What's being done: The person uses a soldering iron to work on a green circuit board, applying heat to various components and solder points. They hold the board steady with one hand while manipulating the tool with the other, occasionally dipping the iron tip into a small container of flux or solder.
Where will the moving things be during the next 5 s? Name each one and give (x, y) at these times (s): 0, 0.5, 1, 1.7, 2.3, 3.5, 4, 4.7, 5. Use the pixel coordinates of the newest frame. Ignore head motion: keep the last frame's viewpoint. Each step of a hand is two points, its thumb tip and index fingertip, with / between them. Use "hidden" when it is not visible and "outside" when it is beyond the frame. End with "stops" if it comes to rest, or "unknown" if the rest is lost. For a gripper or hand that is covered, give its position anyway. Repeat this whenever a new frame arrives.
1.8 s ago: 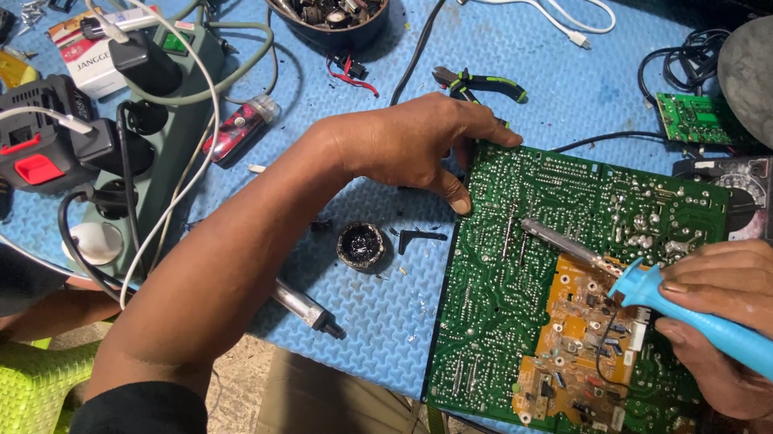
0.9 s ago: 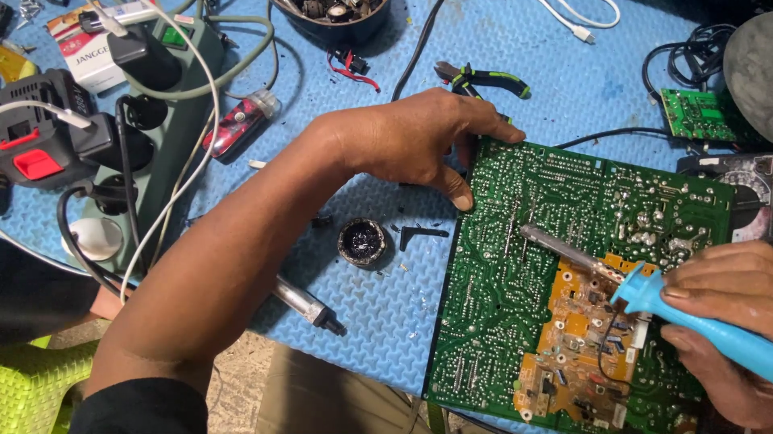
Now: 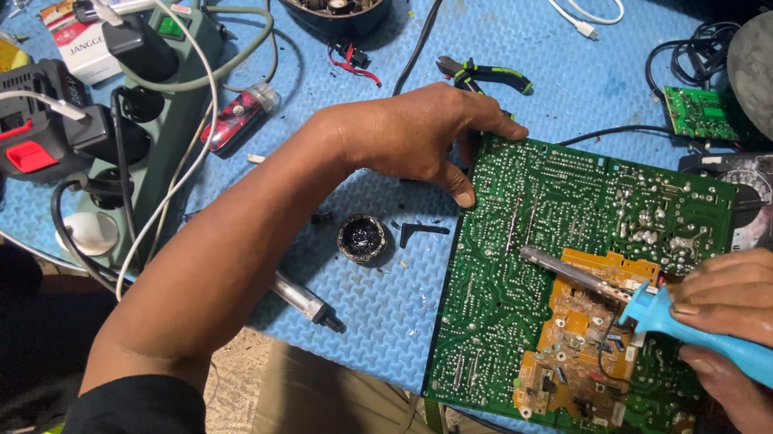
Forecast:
blue-handled soldering iron: (655, 312) (654, 307) (662, 297) (456, 284) (449, 257) (674, 270) (625, 280) (623, 285) (625, 278)
right hand: (681, 353)/(676, 304) (685, 360)/(675, 300) (687, 330)/(686, 282) (447, 275)/(454, 260) (440, 241)/(455, 238) (718, 304)/(710, 261) (657, 311)/(656, 269) (648, 313)/(653, 265) (652, 310)/(655, 263)

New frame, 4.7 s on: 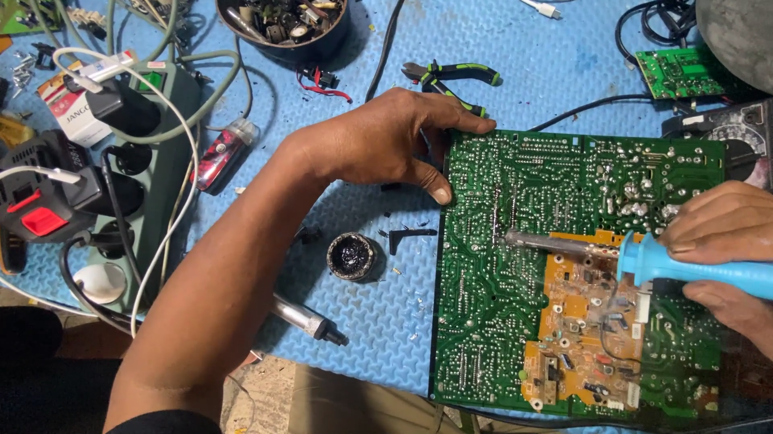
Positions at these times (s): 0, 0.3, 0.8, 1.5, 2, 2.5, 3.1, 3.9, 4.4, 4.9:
blue-handled soldering iron: (646, 259) (647, 252) (648, 239) (648, 230) (670, 230) (656, 260) (652, 254) (654, 244) (650, 233) (644, 228)
right hand: (678, 286)/(675, 235) (681, 282)/(676, 232) (681, 272)/(676, 226) (679, 256)/(678, 218) (711, 267)/(712, 218) (690, 286)/(690, 237) (689, 283)/(689, 230) (692, 272)/(687, 229) (685, 261)/(683, 229) (675, 245)/(687, 237)

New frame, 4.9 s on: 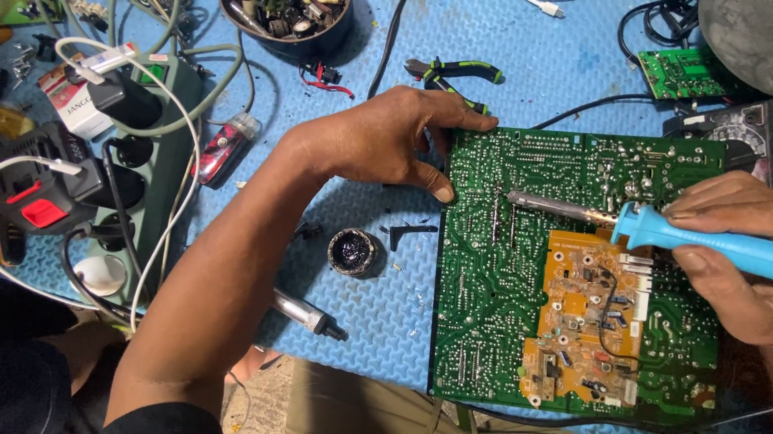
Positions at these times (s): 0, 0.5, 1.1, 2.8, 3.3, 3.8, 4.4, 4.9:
blue-handled soldering iron: (644, 228) (645, 233) (645, 227) hidden outside (747, 191) (741, 187) (730, 187)
left hand: (446, 205)/(497, 126) (457, 205)/(499, 136) (455, 206)/(501, 135) (443, 112)/(445, 112) (411, 74)/(433, 51) (423, 28)/(414, 28) (483, 48)/(449, 61) (487, 44)/(464, 61)
right hand: (674, 244)/(686, 237) (683, 268)/(678, 221) (678, 259)/(679, 219) unknown

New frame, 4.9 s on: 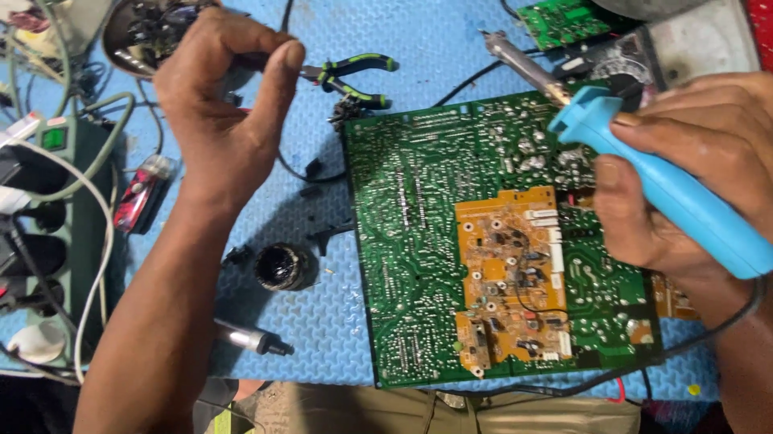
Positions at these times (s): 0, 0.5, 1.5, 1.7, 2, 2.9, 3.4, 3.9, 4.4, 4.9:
blue-handled soldering iron: (592, 121) (606, 140) (602, 186) (602, 188) (600, 189) (600, 186) (608, 178) (603, 186) (605, 190) (619, 195)
left hand: (293, 39)/(283, 59) (307, 68)/(303, 73) (356, 160)/(363, 127) (356, 163)/(364, 129) stops
right hand: (599, 171)/(624, 125) (642, 183)/(633, 135) (644, 203)/(630, 169) (645, 215)/(629, 172) (645, 211)/(629, 176) (643, 203)/(626, 173) (653, 201)/(640, 165) (647, 204)/(633, 171) (645, 210)/(633, 174) (668, 212)/(643, 181)

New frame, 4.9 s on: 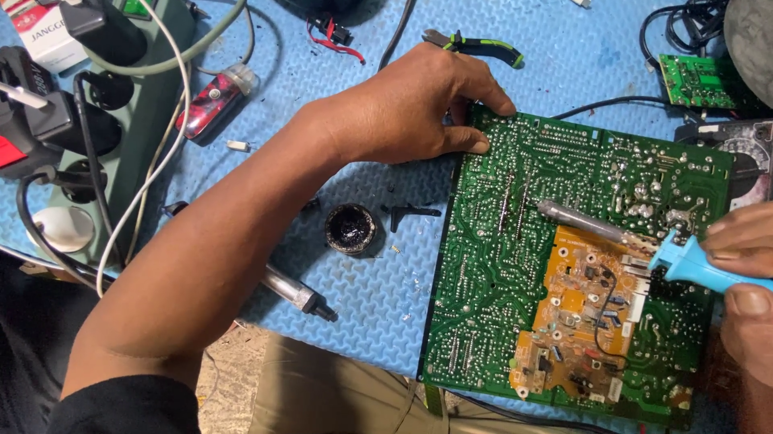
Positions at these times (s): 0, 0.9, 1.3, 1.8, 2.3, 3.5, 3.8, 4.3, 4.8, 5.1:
blue-handled soldering iron: (682, 260) (679, 286) (674, 285) (677, 274) (678, 263) (686, 248) (681, 249) (676, 245) (675, 245) (678, 239)
right hand: (732, 292)/(707, 255) (738, 315)/(704, 280) (731, 315)/(700, 280) (732, 302)/(704, 269) (725, 292)/(707, 253) (729, 279)/(721, 236) (724, 275)/(712, 242) (721, 273)/(710, 238) stops

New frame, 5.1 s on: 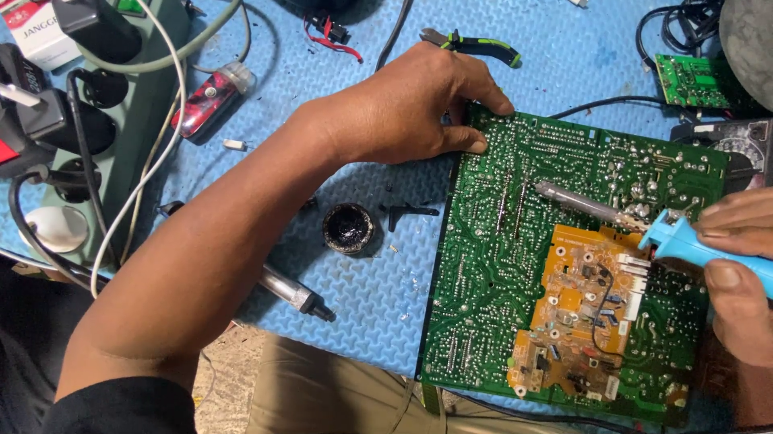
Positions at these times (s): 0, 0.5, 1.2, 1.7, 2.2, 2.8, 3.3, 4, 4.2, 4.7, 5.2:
blue-handled soldering iron: (673, 239) (673, 239) (674, 238) (673, 241) (673, 237) (668, 248) (660, 254) (650, 246) (650, 245) (654, 252) (651, 244)
right hand: (710, 272)/(705, 235) (711, 268)/(705, 239) (707, 275)/(707, 232) (717, 271)/(705, 237) (708, 274)/(706, 232) (709, 282)/(701, 245) (688, 301)/(694, 249) (675, 296)/(684, 244) (675, 295)/(685, 244) stops

